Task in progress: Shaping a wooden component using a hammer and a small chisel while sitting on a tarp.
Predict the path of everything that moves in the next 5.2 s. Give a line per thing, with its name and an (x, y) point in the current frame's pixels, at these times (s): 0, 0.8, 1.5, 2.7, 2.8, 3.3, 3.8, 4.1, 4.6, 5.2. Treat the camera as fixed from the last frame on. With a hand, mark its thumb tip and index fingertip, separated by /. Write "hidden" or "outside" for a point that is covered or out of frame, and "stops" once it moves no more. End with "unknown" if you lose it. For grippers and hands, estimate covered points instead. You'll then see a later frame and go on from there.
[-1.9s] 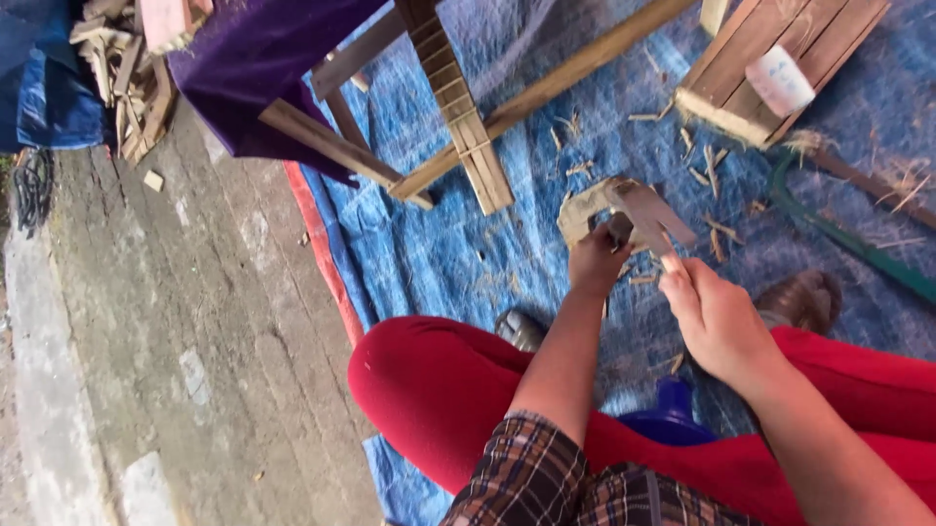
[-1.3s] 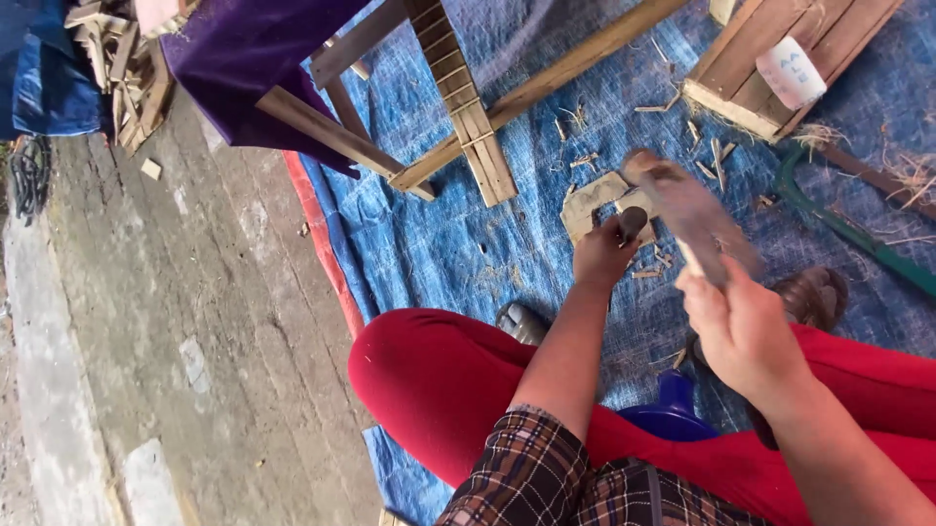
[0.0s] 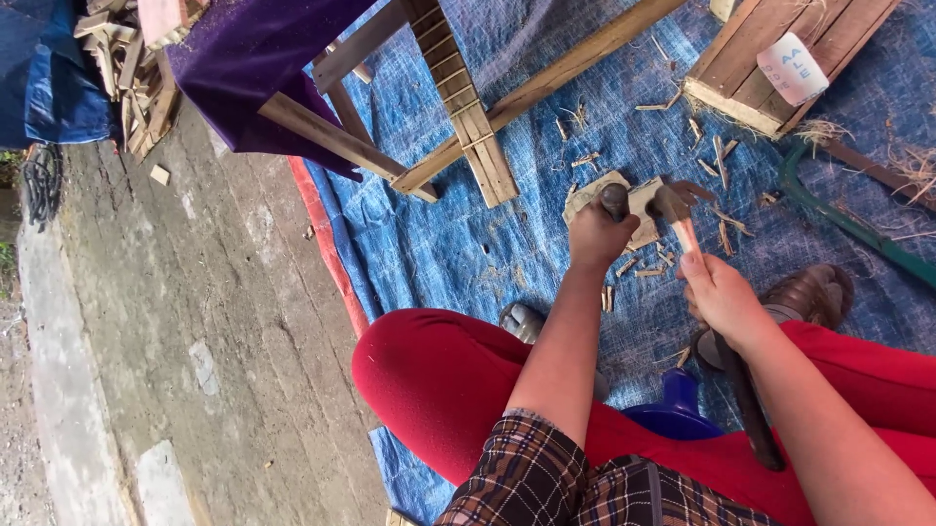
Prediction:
claw hammer with black grip: (702, 285) (706, 298) (708, 298) (707, 299) (707, 298) (706, 300) (716, 265) (692, 273) stops
small chisel with dark handle: (614, 207) (620, 213) (621, 213) (621, 215) (621, 214) (621, 215) (629, 219) stops
left hand: (631, 221)/(614, 202) (634, 231)/(621, 216) (632, 230)/(621, 212) (634, 230)/(620, 215) (633, 230)/(619, 217) (633, 231)/(619, 215) (641, 234)/(632, 209) stops
right hand: (690, 255)/(677, 280) (679, 273)/(684, 291) (683, 271)/(686, 288) (682, 274)/(689, 290) (681, 274)/(689, 291) (682, 273)/(689, 293) (709, 261)/(688, 266) (686, 257)/(669, 276) stops

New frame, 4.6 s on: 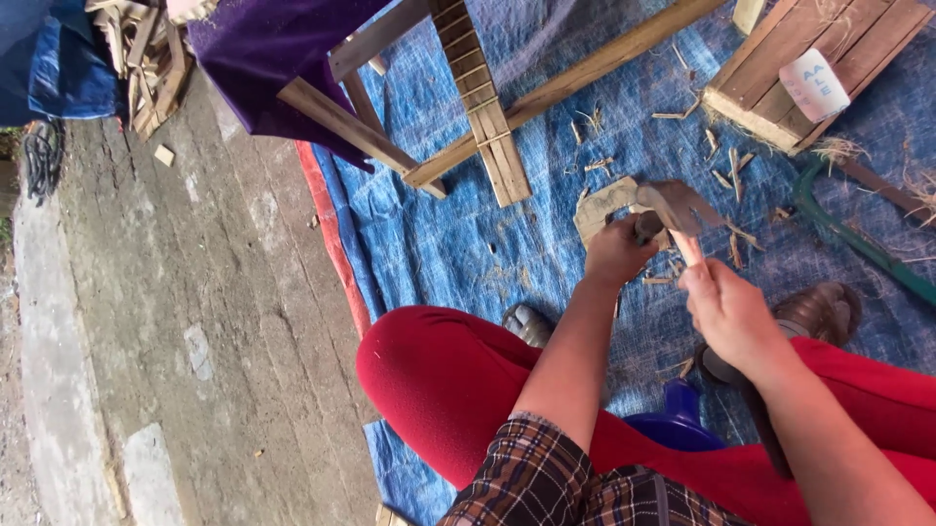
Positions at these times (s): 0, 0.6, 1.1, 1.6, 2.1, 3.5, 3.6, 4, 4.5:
claw hammer with black grip: (702, 281) (705, 283) (709, 278) (720, 270) (737, 279) (735, 309) (736, 309) (736, 309) (723, 308)
left hand: (650, 245)/(647, 221) (646, 249)/(645, 223) (652, 249)/(646, 226) (651, 256)/(646, 239) (645, 251)/(646, 234) (638, 244)/(626, 218) (637, 243)/(627, 217) (636, 244)/(628, 220) (639, 254)/(633, 229)
right hand: (696, 271)/(682, 291) (698, 273)/(682, 291) (702, 275)/(686, 288) (717, 278)/(699, 284) (732, 296)/(711, 304) (727, 291)/(708, 315) (726, 291)/(707, 313) (724, 291)/(707, 312) (709, 298)/(694, 315)

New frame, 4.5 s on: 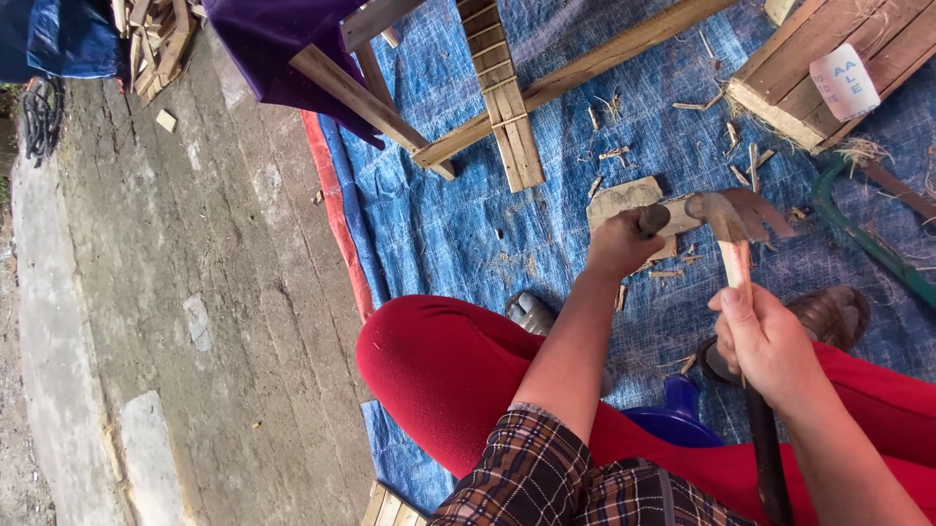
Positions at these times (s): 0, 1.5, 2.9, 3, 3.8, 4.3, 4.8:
claw hammer with black grip: (744, 304) (672, 302) (682, 282) (687, 281) (703, 272) (680, 283) (681, 282)
small chisel with dark handle: (649, 224) (630, 231) (626, 224) (627, 223) (628, 214) (599, 218) (596, 221)
left hand: (656, 244)/(650, 218) (648, 249)/(633, 243) (642, 234)/(633, 228) (640, 234)/(631, 220) (642, 227)/(630, 210) (625, 225)/(608, 227) (620, 227)/(610, 223)
right hand: (731, 293)/(713, 309) (674, 261)/(653, 288) (673, 279)/(665, 288) (677, 277)/(666, 291) (693, 256)/(700, 270) (669, 262)/(676, 278) (673, 263)/(677, 277)

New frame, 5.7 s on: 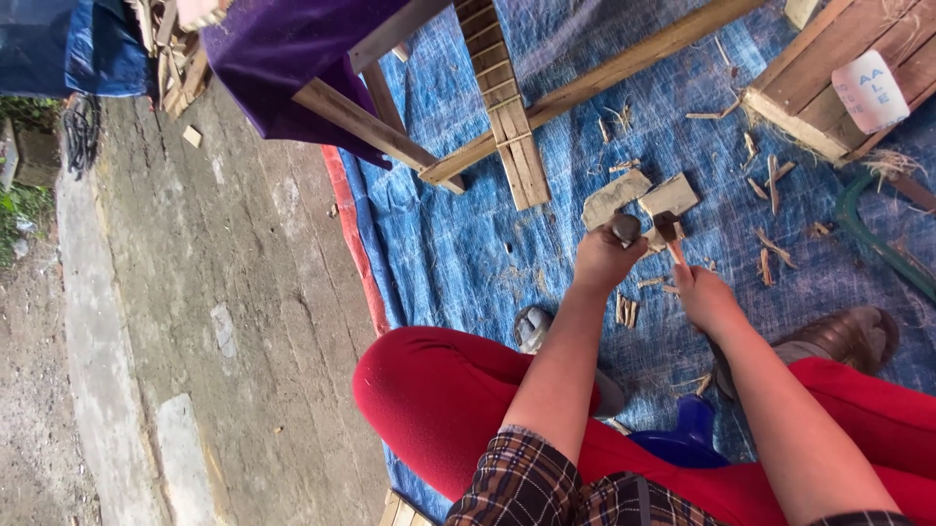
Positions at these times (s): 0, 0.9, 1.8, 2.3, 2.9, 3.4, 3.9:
claw hammer with black grip: (689, 286) (682, 296) (678, 306) (676, 305) (691, 283) (707, 296) (696, 303)
small chisel with dark handle: (624, 231) (626, 231) (607, 242) (602, 242) (619, 241) (628, 236) (637, 236)
left hand: (644, 246)/(628, 242) (641, 245)/(627, 234) (635, 254)/(612, 252) (628, 255)/(603, 259) (629, 257)/(614, 248) (636, 252)/(621, 244) (640, 252)/(632, 239)
right hand: (679, 267)/(683, 280) (675, 294)/(667, 298) (668, 276)/(661, 300) (665, 277)/(659, 300) (679, 297)/(660, 277) (691, 322)/(681, 296) (685, 319)/(684, 283)

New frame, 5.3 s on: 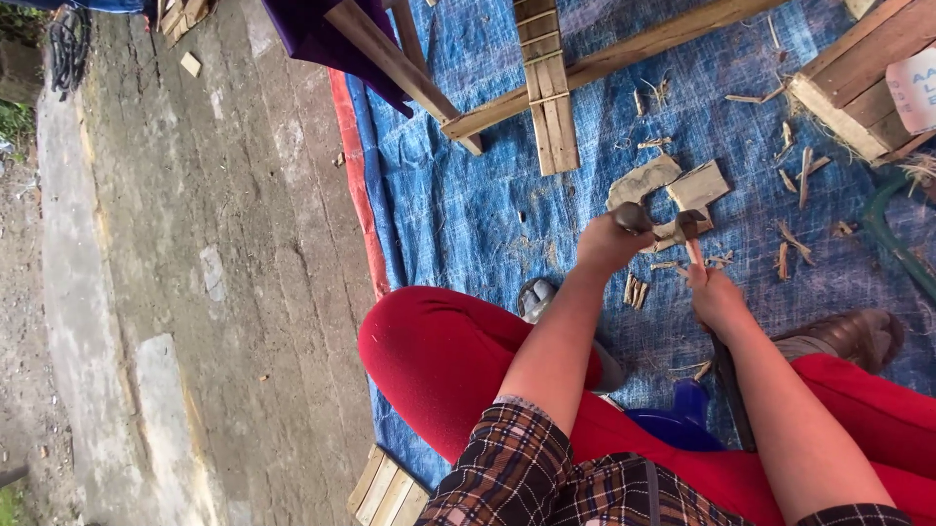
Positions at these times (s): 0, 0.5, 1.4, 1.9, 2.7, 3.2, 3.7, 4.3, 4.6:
claw hammer with black grip: (706, 294) (703, 291) (702, 290) (704, 286) (696, 293) (735, 283) (724, 292) (696, 291) (695, 291)
small chisel with dark handle: (633, 219) (600, 226) (622, 232) (631, 230) (638, 231) (654, 229) (643, 223) (630, 212) (633, 218)
left hand: (650, 237)/(631, 231) (619, 236)/(609, 224) (647, 240)/(636, 243) (663, 239)/(633, 241) (657, 241)/(644, 244) (665, 244)/(653, 230) (654, 240)/(637, 235) (648, 232)/(633, 240) (649, 238)/(636, 243)
right hand: (695, 267)/(692, 291) (693, 266)/(691, 286) (694, 267)/(696, 283) (697, 265)/(692, 283) (688, 290)/(687, 293) (719, 311)/(713, 286) (714, 269)/(709, 294) (688, 267)/(686, 286) (688, 268)/(686, 285)

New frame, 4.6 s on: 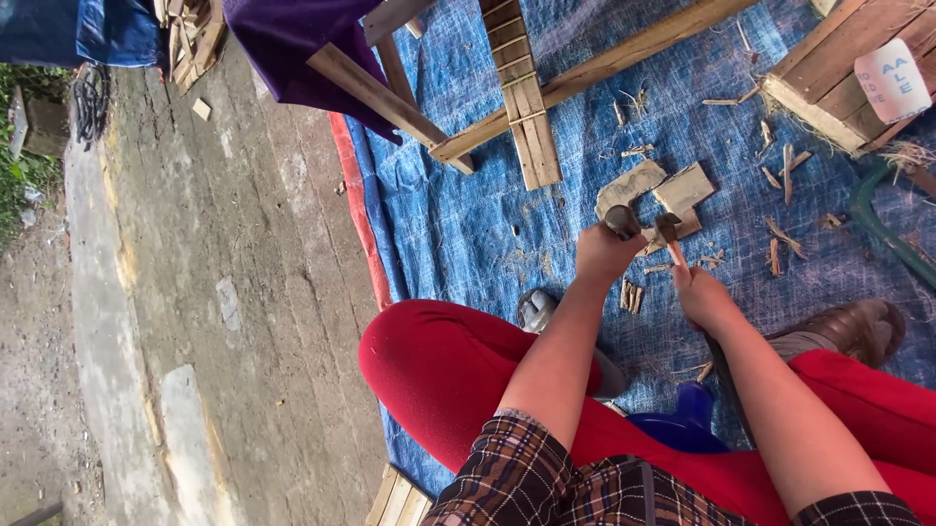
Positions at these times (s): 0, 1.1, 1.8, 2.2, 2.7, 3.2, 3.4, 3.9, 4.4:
claw hammer with black grip: (690, 291) (707, 263) (691, 290) (709, 300) (735, 286) (745, 307) stops
left hand: (638, 240)/(627, 246) (642, 243)/(625, 241) (639, 246)/(633, 240) (644, 244)/(637, 229) (647, 240)/(632, 221) (649, 231)/(628, 229) (649, 232)/(629, 224) (648, 233)/(633, 216) (649, 233)/(635, 216)
right hand: (681, 268)/(682, 284) (695, 276)/(705, 286) (681, 295)/(694, 297) (709, 327)/(708, 288) (725, 266)/(707, 284) (729, 268)/(718, 286) (729, 268)/(718, 285) (726, 269)/(714, 287) (722, 271)/(711, 288)

